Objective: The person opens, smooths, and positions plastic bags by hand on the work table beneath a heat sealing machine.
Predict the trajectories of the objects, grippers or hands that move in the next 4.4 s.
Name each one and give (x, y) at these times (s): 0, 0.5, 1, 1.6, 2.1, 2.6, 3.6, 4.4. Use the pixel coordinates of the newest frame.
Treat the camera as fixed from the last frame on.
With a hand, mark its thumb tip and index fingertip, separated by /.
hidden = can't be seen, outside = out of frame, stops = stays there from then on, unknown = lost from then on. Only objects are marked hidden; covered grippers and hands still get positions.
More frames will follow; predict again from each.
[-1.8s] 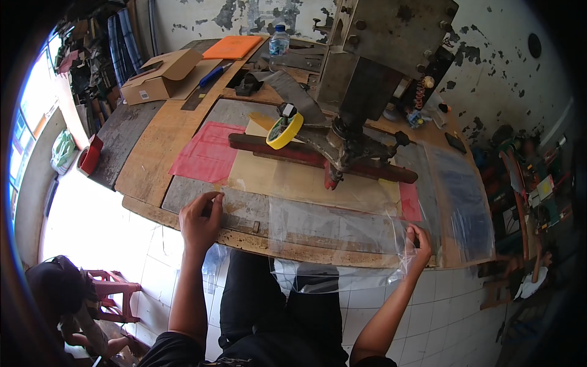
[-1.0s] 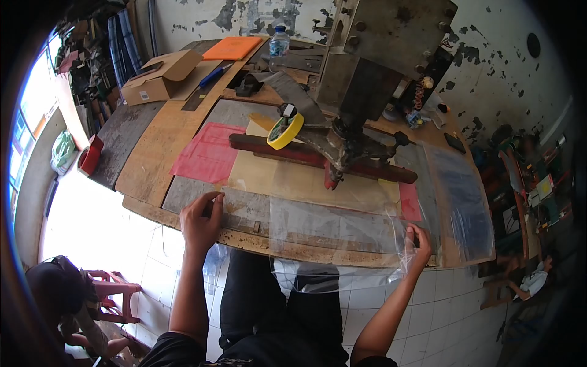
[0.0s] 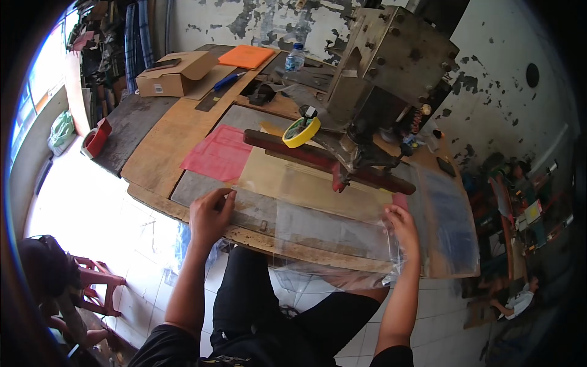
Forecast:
clear plastic bag: (335, 237) (327, 245) (326, 243) (323, 243) (327, 244) (324, 258) (337, 301) (343, 286)
left hand: (232, 195)/(230, 193) (263, 210)/(259, 196) (274, 202)/(272, 204) (270, 200)/(276, 194) (273, 206)/(276, 195) (273, 223)/(267, 219) (345, 285)/(349, 278) (317, 253)/(317, 252)
right hand: (386, 211)/(385, 207) (386, 243)/(396, 226) (384, 244)/(395, 228) (384, 239)/(392, 227) (388, 241)/(395, 226) (388, 251)/(382, 226) (374, 306)/(372, 282) (379, 288)/(406, 258)

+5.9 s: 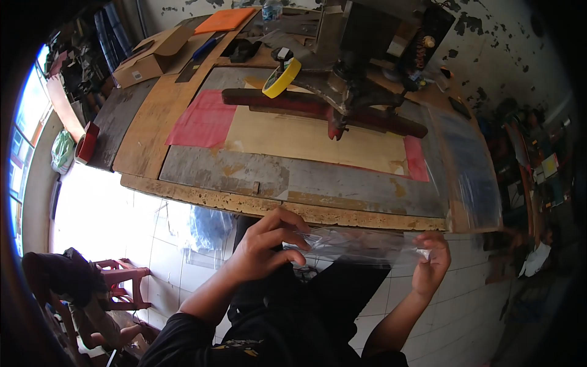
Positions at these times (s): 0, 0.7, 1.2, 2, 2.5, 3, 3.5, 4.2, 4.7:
clear plastic bag: (358, 250) (354, 202) (399, 252) (394, 274) (387, 272) (401, 274) (401, 275) (392, 267) (375, 266)
left hand: (307, 259)/(303, 244) (251, 186)/(258, 183) (294, 206)/(308, 201) (337, 241)/(335, 230) (346, 253)/(350, 240) (356, 273)/(354, 240) (356, 255)/(355, 241) (348, 226)/(346, 207) (334, 245)/(332, 206)
right hand: (421, 257)/(424, 242) (362, 284)/(359, 275) (388, 276)/(359, 245) (421, 288)/(392, 241) (439, 274)/(412, 230) (429, 285)/(401, 238) (424, 286)/(403, 236) (431, 270)/(410, 229) (435, 281)/(426, 249)

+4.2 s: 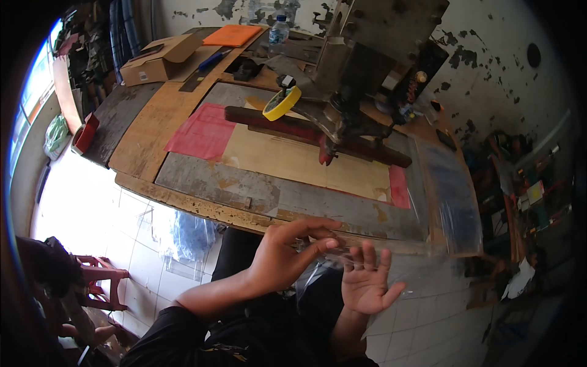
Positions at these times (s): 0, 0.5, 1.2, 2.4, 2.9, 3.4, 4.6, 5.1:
clear plastic bag: (371, 280) (355, 278) (364, 295) (330, 261) (317, 256) (322, 259) (335, 238) (338, 230)
left hand: (333, 241)/(332, 225) (321, 256)/(320, 223) (352, 291)/(369, 259) (299, 199)/(301, 202) (270, 196)/(273, 186) (287, 202)/(286, 200) (328, 253)/(329, 210) (324, 253)/(328, 212)
right hand: (408, 286)/(388, 247) (411, 295)/(403, 264) (378, 305)/(342, 268) (389, 305)/(413, 254) (385, 242)/(384, 240) (381, 231)/(389, 212) (385, 225)/(386, 214) (355, 233)/(372, 209)

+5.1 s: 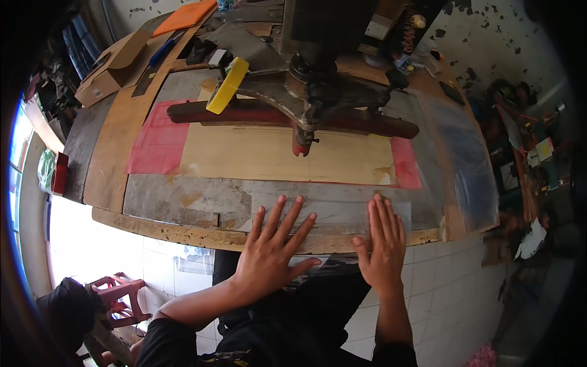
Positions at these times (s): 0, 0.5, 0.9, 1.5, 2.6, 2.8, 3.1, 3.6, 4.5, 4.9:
clear plastic bag: (330, 235) (340, 240) (329, 242) (336, 250) (338, 251) (337, 252) (339, 252) (331, 250) (310, 263) (301, 282)
left hand: (317, 264)/(314, 216) (307, 267)/(305, 217) (307, 268)/(294, 217) (292, 273)/(272, 223) (289, 271)/(268, 230) (288, 267)/(269, 224) (292, 271)/(269, 229) (289, 274)/(268, 230) (296, 269)/(291, 238) (280, 274)/(262, 241)
right hand: (352, 236)/(372, 202) (373, 232)/(390, 202) (367, 230)/(383, 202) (299, 244)/(299, 211) (283, 236)/(279, 204) (282, 237)/(279, 205) (295, 250)/(291, 218) (382, 243)/(376, 225) (303, 244)/(306, 210) (316, 265)/(322, 254)

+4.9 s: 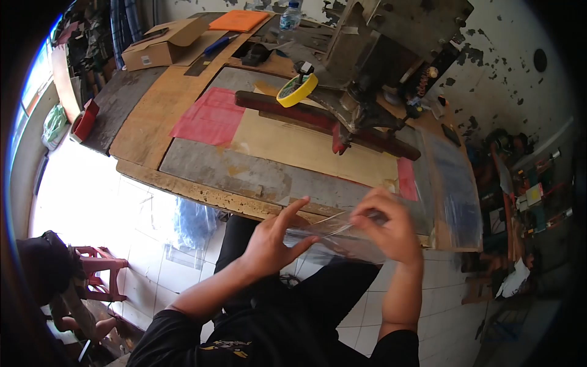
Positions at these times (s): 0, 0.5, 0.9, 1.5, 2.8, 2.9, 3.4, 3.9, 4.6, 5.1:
clear plastic bag: (335, 240) (325, 245) (333, 232) (332, 221) (337, 222) (337, 222) (346, 224) (328, 224) (333, 237) (340, 242)
left hand: (313, 239)/(309, 205) (304, 185)/(302, 173) (338, 237)/(340, 200) (332, 232)/(330, 194) (335, 223)/(324, 183) (336, 223)/(325, 183) (337, 218)/(325, 184) (311, 216)/(299, 179) (329, 214)/(327, 211) (305, 237)/(295, 222)
right hand: (352, 223)/(356, 215) (381, 212)/(387, 205) (376, 217)/(372, 205) (346, 219)/(350, 195) (348, 205)/(350, 191) (358, 207)/(359, 194) (377, 213)/(381, 202) (358, 207)/(372, 188) (349, 213)/(354, 207) (383, 202)/(386, 202)

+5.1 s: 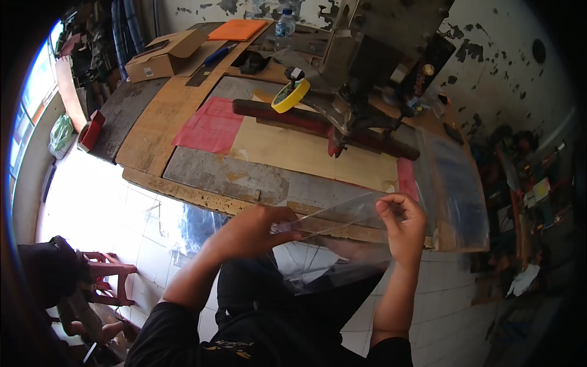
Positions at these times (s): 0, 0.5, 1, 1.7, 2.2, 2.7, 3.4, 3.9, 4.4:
clear plastic bag: (335, 243) (344, 229) (334, 248) (331, 233) (332, 230) (331, 227) (335, 226) (325, 218) (326, 218)
left hand: (300, 238)/(291, 224) (297, 219)/(290, 206) (294, 216)/(292, 203) (289, 203)/(285, 194) (288, 200)/(285, 189) (284, 201)/(282, 184) (285, 195)/(284, 184) (277, 185)/(272, 176) (283, 191)/(284, 172)
right hand: (377, 202)/(381, 202) (414, 206)/(414, 207) (396, 214)/(400, 211) (395, 214)/(397, 211) (395, 214)/(396, 212) (394, 214)/(395, 211) (396, 215)/(397, 205) (385, 217)/(382, 208) (378, 218)/(384, 202)

